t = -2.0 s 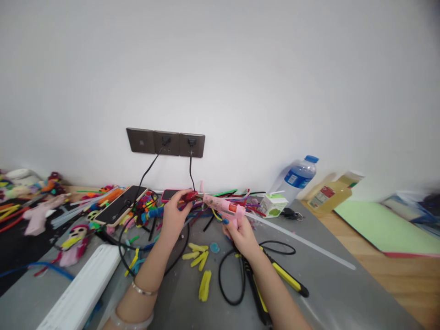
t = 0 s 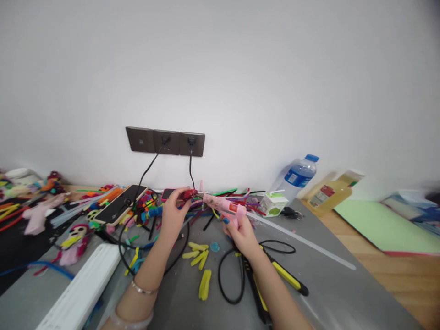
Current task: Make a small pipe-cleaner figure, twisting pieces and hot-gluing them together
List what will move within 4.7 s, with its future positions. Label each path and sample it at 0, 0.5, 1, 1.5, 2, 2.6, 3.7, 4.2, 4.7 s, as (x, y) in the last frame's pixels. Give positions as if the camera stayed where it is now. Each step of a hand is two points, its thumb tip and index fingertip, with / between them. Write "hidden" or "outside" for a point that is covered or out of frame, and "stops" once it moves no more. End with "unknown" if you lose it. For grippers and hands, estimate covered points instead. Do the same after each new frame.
pink hot glue gun: (230, 208) (230, 208) (230, 208) (232, 208) (245, 198) (231, 204) stops
right hand: (223, 218)/(223, 226) (223, 217)/(223, 226) (224, 217)/(222, 224) (225, 216)/(222, 220) (244, 207)/(233, 221) (225, 215)/(221, 222) (223, 215)/(226, 229) (224, 215)/(229, 231) (226, 214)/(226, 228)

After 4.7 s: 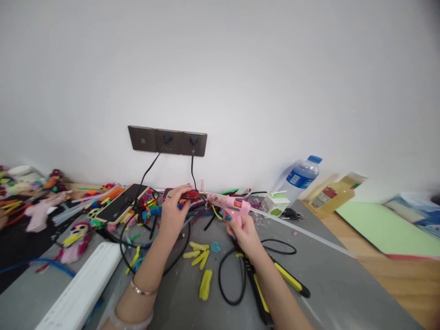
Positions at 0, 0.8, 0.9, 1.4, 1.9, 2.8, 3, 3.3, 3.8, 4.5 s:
pink hot glue gun: (233, 204) (234, 205) (234, 205) (234, 205) (233, 206) (327, 227) (335, 267) (331, 253) (323, 257) (327, 259)
small light-blue pipe-cleaner coil: (216, 247) (216, 247) (216, 247) (216, 247) (216, 247) (216, 247) (216, 247) (216, 247) (216, 247) (213, 221)
left hand: (187, 200)/(192, 190) (187, 199)/(192, 189) (188, 200)/(192, 190) (188, 200)/(193, 190) (187, 199)/(192, 189) (194, 198)/(193, 187) (195, 199)/(194, 188) (195, 200)/(195, 189) (197, 201)/(197, 190) (199, 203)/(199, 193)
right hand: (227, 214)/(227, 228) (228, 215)/(225, 225) (227, 215)/(226, 227) (228, 216)/(230, 232) (227, 217)/(230, 232) (311, 229)/(306, 241) (325, 269)/(323, 283) (317, 255)/(320, 270) (307, 254)/(303, 250) (215, 223)/(212, 218)

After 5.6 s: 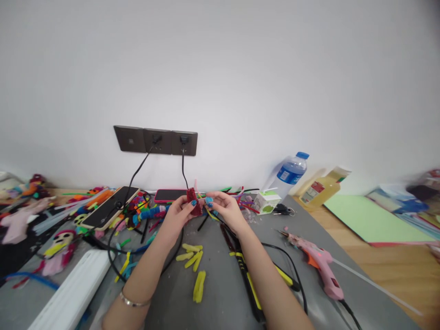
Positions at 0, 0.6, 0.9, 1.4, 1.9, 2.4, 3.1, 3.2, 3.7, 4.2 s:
left hand: (197, 200)/(196, 199) (197, 199)/(195, 200) (198, 201)/(196, 201) (198, 201)/(197, 200) (194, 208)/(195, 198) stops

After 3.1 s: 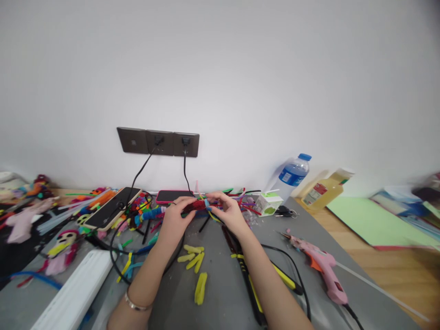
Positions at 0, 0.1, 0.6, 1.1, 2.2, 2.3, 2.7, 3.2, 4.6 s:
left hand: (194, 210)/(200, 201) (194, 210)/(200, 201) (193, 209)/(198, 200) (194, 210)/(197, 201) (191, 200)/(198, 206) (191, 200)/(197, 207) (193, 202)/(193, 213) stops
right hand: (208, 207)/(206, 197) (207, 207)/(206, 198) (208, 205)/(206, 200) (208, 206)/(206, 201) (213, 203)/(210, 198) (211, 206)/(208, 200) (209, 209)/(207, 205) stops

